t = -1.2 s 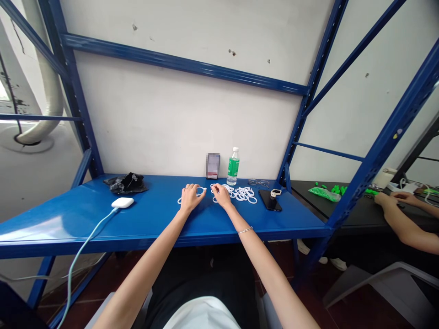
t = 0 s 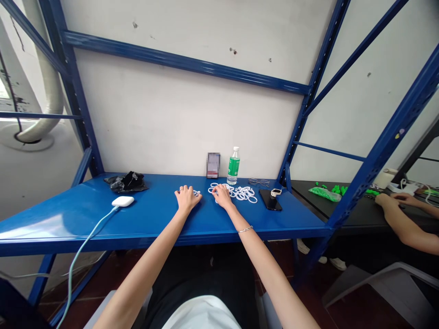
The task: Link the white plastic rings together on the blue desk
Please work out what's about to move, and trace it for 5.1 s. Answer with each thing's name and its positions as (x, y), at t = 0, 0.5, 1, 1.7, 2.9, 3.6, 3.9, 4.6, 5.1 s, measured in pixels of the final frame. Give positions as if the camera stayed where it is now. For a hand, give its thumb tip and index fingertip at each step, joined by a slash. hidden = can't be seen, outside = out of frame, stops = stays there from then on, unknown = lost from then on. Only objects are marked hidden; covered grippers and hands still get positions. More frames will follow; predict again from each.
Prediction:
white plastic ring: (211, 190) (210, 187) (210, 187) (207, 190) (205, 191) (206, 191) (206, 191) (206, 192) (200, 189)
left hand: (198, 193)/(193, 191) (198, 193)/(193, 192) (200, 192)/(198, 187) (205, 190)/(205, 190) (209, 193)/(206, 189) (210, 193)/(206, 191) (210, 193)/(206, 192) (211, 194)/(207, 193) (202, 191)/(197, 189)

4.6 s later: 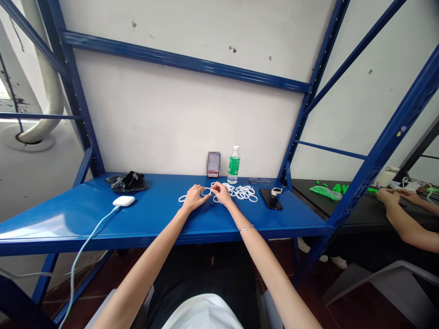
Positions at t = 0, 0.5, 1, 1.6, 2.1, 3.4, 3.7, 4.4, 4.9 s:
white plastic ring: hidden hidden (215, 198) (215, 192) (212, 194) (206, 188) stops
left hand: (211, 193)/(207, 192) (203, 190)/(198, 189) (200, 193)/(193, 193) (201, 192)/(199, 188) (209, 192)/(208, 191) (203, 185)/(204, 188) (204, 185)/(204, 187) (210, 190)/(208, 192) (209, 191)/(209, 191)
right hand: (211, 189)/(211, 190) (216, 194)/(210, 187) (217, 196)/(210, 195) (217, 188)/(211, 189) (212, 189)/(209, 189) (209, 190)/(209, 191) (209, 189)/(209, 190) (211, 188)/(210, 189) (213, 189)/(210, 185)

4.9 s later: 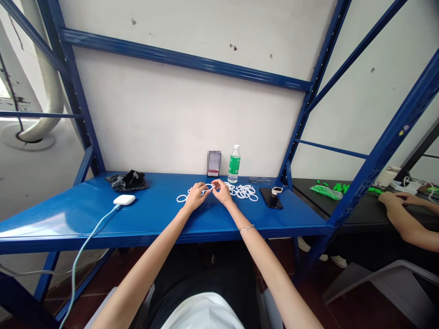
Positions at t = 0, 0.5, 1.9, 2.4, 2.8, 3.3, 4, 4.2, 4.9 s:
left hand: (210, 190)/(209, 190) (210, 190)/(209, 184) (210, 191)/(208, 187) (210, 190)/(207, 187) (203, 188)/(200, 184) (200, 191)/(197, 190) (200, 191)/(197, 189) (202, 192)/(200, 186) (207, 191)/(207, 182)

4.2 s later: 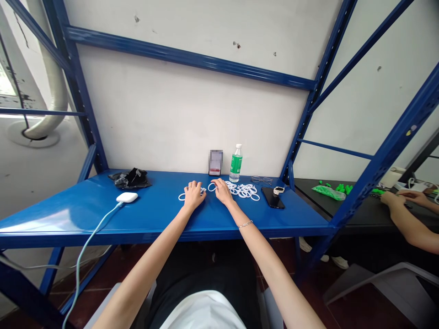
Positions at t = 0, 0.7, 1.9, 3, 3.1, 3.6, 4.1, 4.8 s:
white plastic ring: (212, 187) (208, 186) (206, 186) (208, 188) (208, 188) (208, 188) (203, 186) hidden
right hand: (219, 188)/(210, 182) (214, 186)/(207, 181) (212, 185)/(212, 186) (213, 187)/(212, 190) (212, 187)/(212, 190) (213, 186)/(213, 190) (217, 184)/(214, 186) (220, 191)/(220, 187)

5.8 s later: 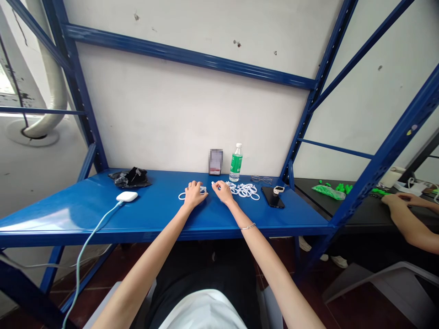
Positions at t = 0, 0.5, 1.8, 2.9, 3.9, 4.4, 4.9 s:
white plastic ring: (215, 186) (209, 188) (208, 188) (207, 189) (208, 189) (207, 189) (203, 187)
left hand: (205, 192)/(203, 185) (211, 193)/(212, 185) (209, 192)/(209, 185) (210, 191)/(208, 185) (211, 191)/(210, 186) (210, 191)/(209, 186) (204, 188)/(202, 184)

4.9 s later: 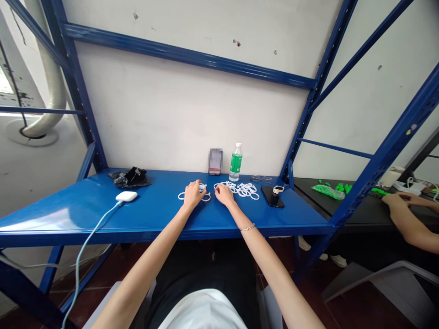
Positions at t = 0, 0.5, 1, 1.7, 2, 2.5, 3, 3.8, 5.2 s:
white plastic ring: hidden hidden hidden (218, 200) (215, 197) (212, 194) (211, 193) (207, 192) (206, 185)
left hand: (204, 188)/(202, 184) (204, 190)/(202, 186) (203, 190)/(203, 186) (205, 189)/(206, 187) (205, 189)/(206, 187) (211, 190)/(210, 189) (209, 191)/(210, 191) (205, 192)/(209, 191) (204, 184)/(203, 187)
right hand: (217, 191)/(215, 192) (217, 191)/(215, 193) (215, 193)/(214, 195) (218, 195)/(213, 194) (220, 195)/(213, 194) (218, 191)/(211, 189) (216, 190)/(210, 189) (206, 192)/(207, 189) (212, 185)/(211, 185)

